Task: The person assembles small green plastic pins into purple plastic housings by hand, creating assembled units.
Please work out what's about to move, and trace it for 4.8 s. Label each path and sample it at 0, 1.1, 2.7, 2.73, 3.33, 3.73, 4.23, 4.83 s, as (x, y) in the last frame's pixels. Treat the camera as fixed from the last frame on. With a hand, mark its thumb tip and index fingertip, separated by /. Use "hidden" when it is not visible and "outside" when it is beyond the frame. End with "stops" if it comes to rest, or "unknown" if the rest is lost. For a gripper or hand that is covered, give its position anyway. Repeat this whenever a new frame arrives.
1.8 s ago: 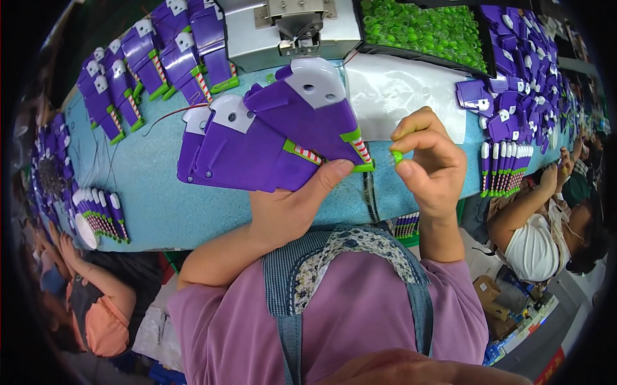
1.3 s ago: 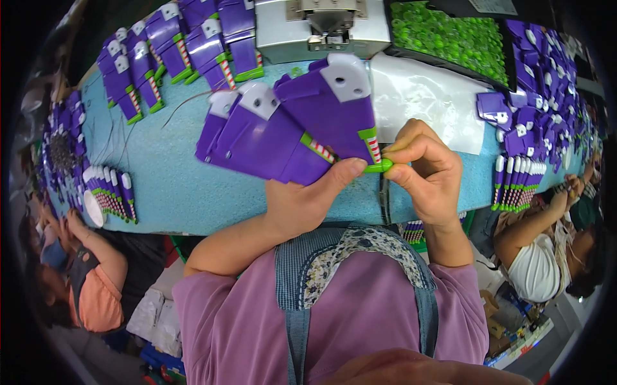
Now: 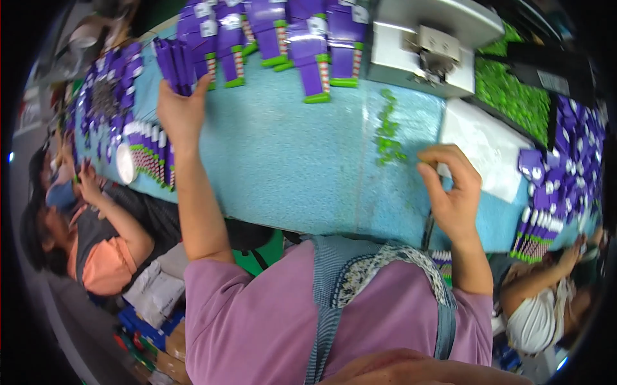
bunch of purple plastic housings: (175, 67) (381, 135) (374, 151) (376, 150) (252, 108) (186, 87) outside outside
small green plastic pin: hidden (423, 194) (446, 193) (444, 193) hidden hidden hidden hidden
left hand: (209, 76)/(189, 80) (415, 189)/(411, 156) (428, 191)/(425, 181) (427, 191)/(423, 180) (294, 156)/(299, 114) (224, 104)/(216, 69) outside outside
right hand: (424, 167)/(427, 160) (418, 201)/(439, 184) (440, 202)/(449, 192) (438, 201)/(448, 192) (396, 177)/(394, 168) (387, 173)/(385, 160) (401, 174)/(403, 163) (404, 172)/(406, 160)

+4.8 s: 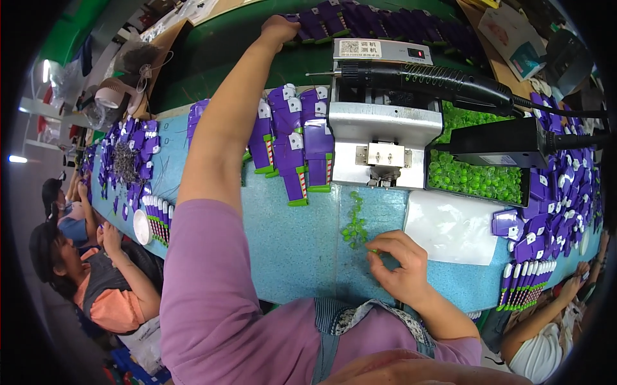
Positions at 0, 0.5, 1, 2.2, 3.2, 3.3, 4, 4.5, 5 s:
bunch of purple plastic housings: hidden (230, 126) (356, 223) (367, 238) (301, 215) (250, 206) (250, 192) (253, 180) (253, 177)
small green plastic pin: (372, 251) (375, 251) (384, 262) (461, 240) hidden hidden hidden hidden hidden
left hand: (302, 24)/(288, 30) (273, 147)/(246, 140) (372, 257)/(364, 248) (386, 273)/(384, 245) (318, 245)/(324, 232) (271, 225)/(270, 217) (271, 199)/(273, 198) (276, 189)/(274, 188) (275, 187)/(272, 184)
right hand: (373, 257)/(372, 249) (377, 254)/(375, 245) (385, 265)/(395, 257) (458, 247)/(465, 240) (400, 258)/(405, 256) (397, 248)/(401, 245) (395, 242)/(405, 239) (391, 230)/(403, 228) (376, 227)/(390, 226)

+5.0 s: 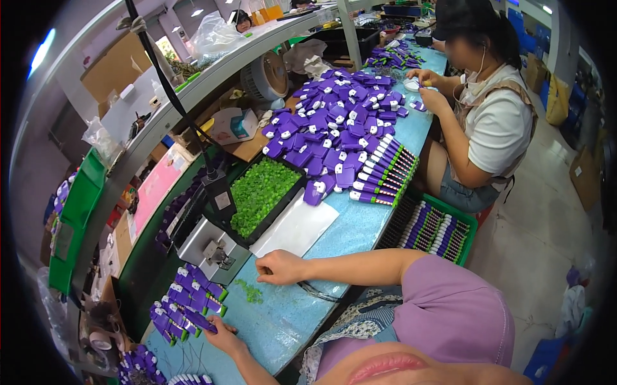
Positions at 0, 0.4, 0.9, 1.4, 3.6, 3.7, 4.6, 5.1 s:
bunch of purple plastic housings: (200, 321) (199, 322) (200, 323) (202, 326) (245, 288) (247, 287) (246, 297) (244, 299)
small green plastic pin: hidden hidden hidden hidden (268, 283) (270, 280) (281, 260) (277, 282)
left hand: (214, 317)/(213, 318) (214, 318)/(215, 319) (216, 320)/(217, 320) (217, 314)/(221, 325) (265, 287)/(263, 283) (267, 287)/(264, 283) (271, 289)/(268, 284) (269, 291)/(266, 289)
right hand: (260, 282)/(268, 275) (262, 282)/(269, 275) (262, 282)/(268, 275) (272, 270)/(278, 265) (272, 284)/(265, 277) (274, 281)/(267, 273) (282, 264)/(278, 257) (280, 286)/(277, 280)

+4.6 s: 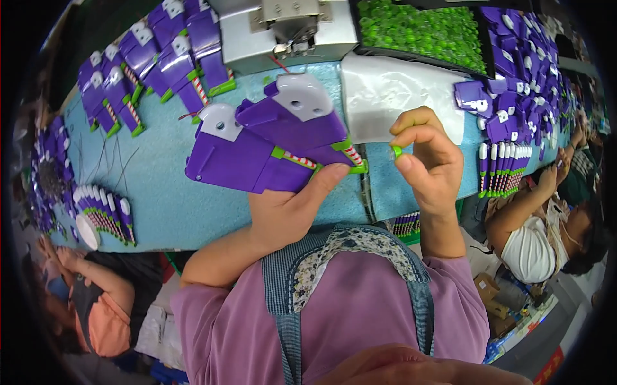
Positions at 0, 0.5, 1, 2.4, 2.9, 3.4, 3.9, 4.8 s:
bunch of purple plastic housings: (273, 140) (267, 144) (131, 155) (262, 128) (263, 122) (255, 151) (227, 145) (113, 85)
small green plastic pin: (396, 150) (354, 169) hidden hidden hidden hidden hidden hidden
small green plastic pin: hidden hidden hidden (372, 143) (429, 96) (373, 171) (317, 171) hidden
left hand: (335, 170)/(334, 153) (331, 174)/(326, 161) (173, 144)/(176, 136) (303, 162)/(299, 134) (291, 158)/(289, 130) (333, 185)/(324, 161) (286, 179)/(278, 143) (168, 78)/(150, 79)
right hand: (392, 158)/(396, 141) (353, 179)/(359, 168) (300, 154)/(292, 148) (374, 146)/(382, 132) (430, 105)/(437, 98) (369, 182)/(372, 163) (336, 163)/(339, 155) (351, 129)/(341, 117)

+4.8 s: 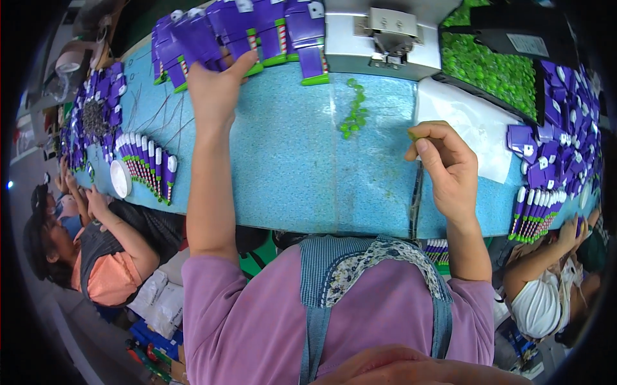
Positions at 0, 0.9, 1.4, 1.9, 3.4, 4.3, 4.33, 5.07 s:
bunch of purple plastic housings: (198, 43) (345, 126) (358, 124) (348, 127) (270, 37) (334, 119) (336, 118) (352, 124)
small green plastic pin: (414, 138) (397, 187) (485, 139) (475, 153) hidden hidden hidden hidden
small green plastic pin: hidden hidden hidden hidden hidden (393, 178) (395, 179) (483, 131)
left hand: (255, 53)/(236, 49) (390, 179)/(384, 143) (370, 164)/(375, 141) (386, 175)/(386, 149) (305, 69)/(281, 68) (383, 176)/(377, 139) (383, 177)/(377, 138) (360, 170)/(365, 141)
right hand: (418, 145)/(412, 132) (394, 194)/(403, 174) (485, 145)/(492, 141) (471, 160)/(478, 152) (369, 132)/(366, 125) (391, 183)/(404, 166) (392, 183)/(406, 166) (485, 140)/(491, 134)

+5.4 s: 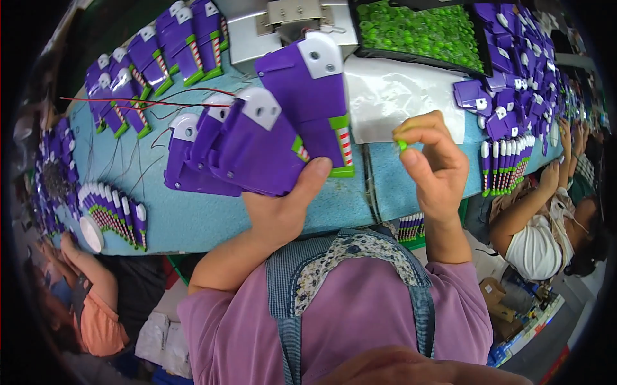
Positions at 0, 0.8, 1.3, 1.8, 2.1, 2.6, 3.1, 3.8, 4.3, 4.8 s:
bunch of purple plastic housings: (265, 125) (256, 140) (132, 106) outside outside hidden hidden hidden hidden hidden
purple plastic housing: (129, 100) (129, 100) (129, 100) (129, 100) (129, 100) (133, 99) (294, 120) (301, 116) (299, 140) (299, 140)
small green plastic pin: (402, 145) (347, 179) hidden hidden hidden hidden hidden hidden hidden hidden
small green plastic pin: hidden hidden hidden hidden hidden hidden (341, 167) (428, 98) (393, 154) (356, 169)
left hand: (320, 158)/(305, 139) (302, 181)/(298, 170) (165, 147)/(180, 119) outside outside (152, 112)/(134, 119) (327, 161)/(311, 144) (306, 152)/(313, 133) (344, 176)/(335, 147) (337, 177)/(325, 148)
right hand: (395, 156)/(398, 142) (347, 188)/(346, 169) (307, 97)/(299, 84) (313, 112)/(306, 101) (348, 113)/(339, 101) (359, 135)/(355, 125) (344, 168)/(348, 155) (431, 106)/(437, 99) (389, 160)/(392, 145) (357, 177)/(362, 168)

